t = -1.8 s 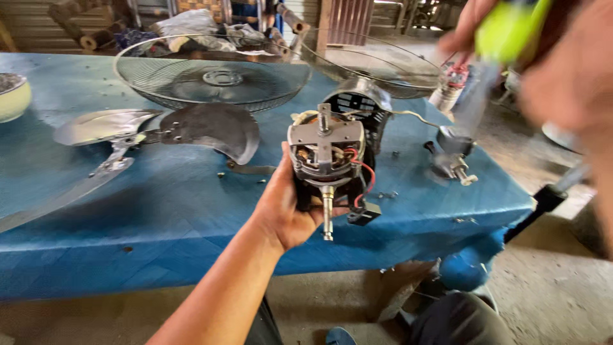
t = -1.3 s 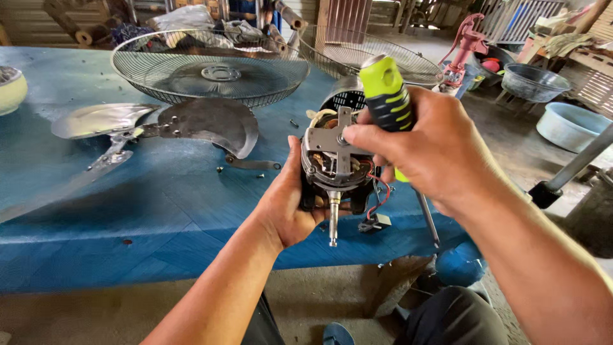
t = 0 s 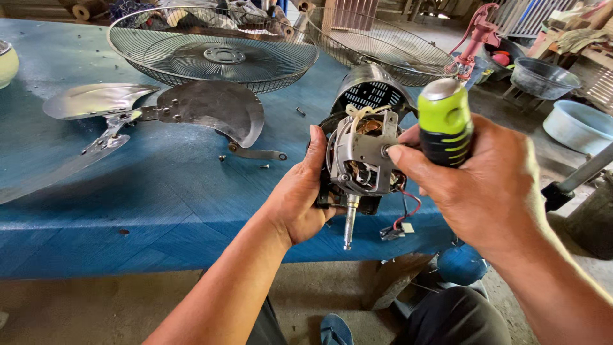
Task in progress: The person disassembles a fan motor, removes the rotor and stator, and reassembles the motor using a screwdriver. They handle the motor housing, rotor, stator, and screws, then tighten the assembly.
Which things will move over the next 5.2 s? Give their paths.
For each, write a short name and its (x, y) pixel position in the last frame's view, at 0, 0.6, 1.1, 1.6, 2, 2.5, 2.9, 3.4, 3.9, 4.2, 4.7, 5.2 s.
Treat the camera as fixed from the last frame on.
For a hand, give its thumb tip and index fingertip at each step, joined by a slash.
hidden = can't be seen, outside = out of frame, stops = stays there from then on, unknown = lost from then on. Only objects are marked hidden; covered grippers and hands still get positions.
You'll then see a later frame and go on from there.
fan motor with black end plate: (361, 160) (363, 161) (359, 161) (358, 162) (359, 161) (359, 161) (357, 161) (356, 162) (353, 158) stops
green and black screwdriver: (445, 129) (444, 134) (439, 134) (436, 138) (441, 137) (440, 135) (439, 136) (438, 139) (527, 121) outside (553, 76) (543, 80)
left hand: (313, 129)/(359, 146) (314, 130)/(360, 149) (313, 130)/(359, 146) (312, 131)/(358, 146) (312, 132)/(358, 145) (311, 130)/(356, 145) (311, 131)/(357, 145) (310, 131)/(356, 146) (302, 132)/(351, 138) stops
right hand: (396, 154)/(407, 150) (395, 156)/(405, 149) (393, 156)/(405, 150) (392, 155)/(410, 149) (399, 153)/(411, 149) (397, 154)/(408, 149) (395, 154)/(407, 149) (393, 156)/(407, 151) (513, 79)/(516, 87) (603, 37)/(580, 44) (557, 19)/(541, 24) (530, 20)/(525, 27)

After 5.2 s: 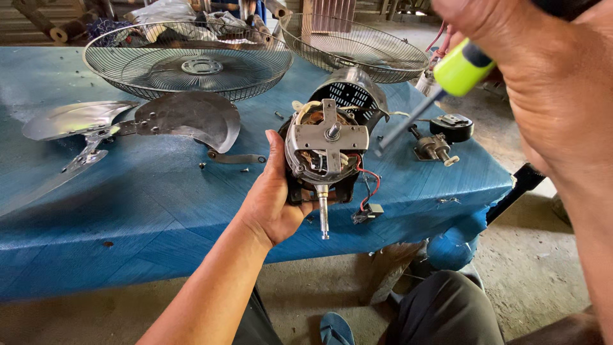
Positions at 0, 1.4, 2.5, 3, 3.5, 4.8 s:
fan motor with black end plate: (323, 151) (323, 147) (317, 151) (317, 148) (316, 148) (349, 123)
green and black screwdriver: (467, 65) (364, 226) (510, 134) (407, 136) (390, 145) (428, 150)
left hand: (270, 133)/(322, 134) (268, 134)/(319, 137) (267, 129)/(312, 128) (266, 129)/(314, 128) (265, 128)/(314, 127) (329, 87)/(326, 90)
right hand: (445, 12)/(448, 18) (331, 253)/(339, 142) (466, 126)/(474, 103) (385, 128)/(389, 129) (377, 143)/(388, 124) (419, 147)/(412, 150)

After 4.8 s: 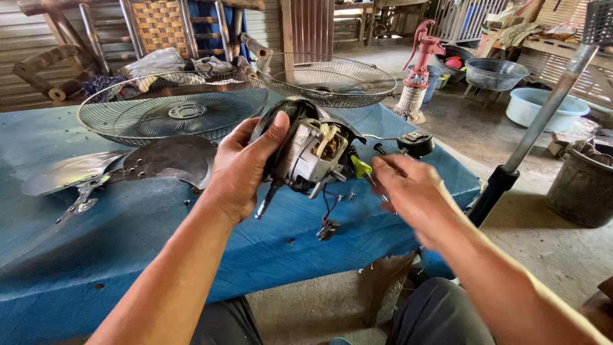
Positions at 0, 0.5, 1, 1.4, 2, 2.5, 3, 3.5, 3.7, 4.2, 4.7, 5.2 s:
fan motor with black end plate: (305, 149) (327, 181) (338, 194) (331, 204) (342, 201) (340, 196) (335, 188) (314, 171) (303, 176) (302, 177) (296, 167) (298, 170)
left hand: (280, 121)/(284, 123) (352, 191)/(311, 129) (353, 216)/(299, 126) (326, 230)/(271, 147) (317, 231)/(264, 167) (359, 226)/(305, 166) (355, 196)/(319, 180) (303, 164)/(302, 164) (293, 170)/(297, 170) (290, 174)/(292, 171) (302, 183)/(290, 166) (314, 189)/(298, 169)
right hand: (374, 162)/(375, 164) (385, 151)/(332, 181) (382, 174)/(333, 190) (370, 190)/(325, 195) (361, 189)/(324, 195) (351, 187)/(316, 187) (358, 184)/(314, 203) (347, 166)/(312, 193) (334, 168)/(305, 191) (327, 175)/(319, 193) (326, 177)/(314, 177) (327, 192)/(320, 190)

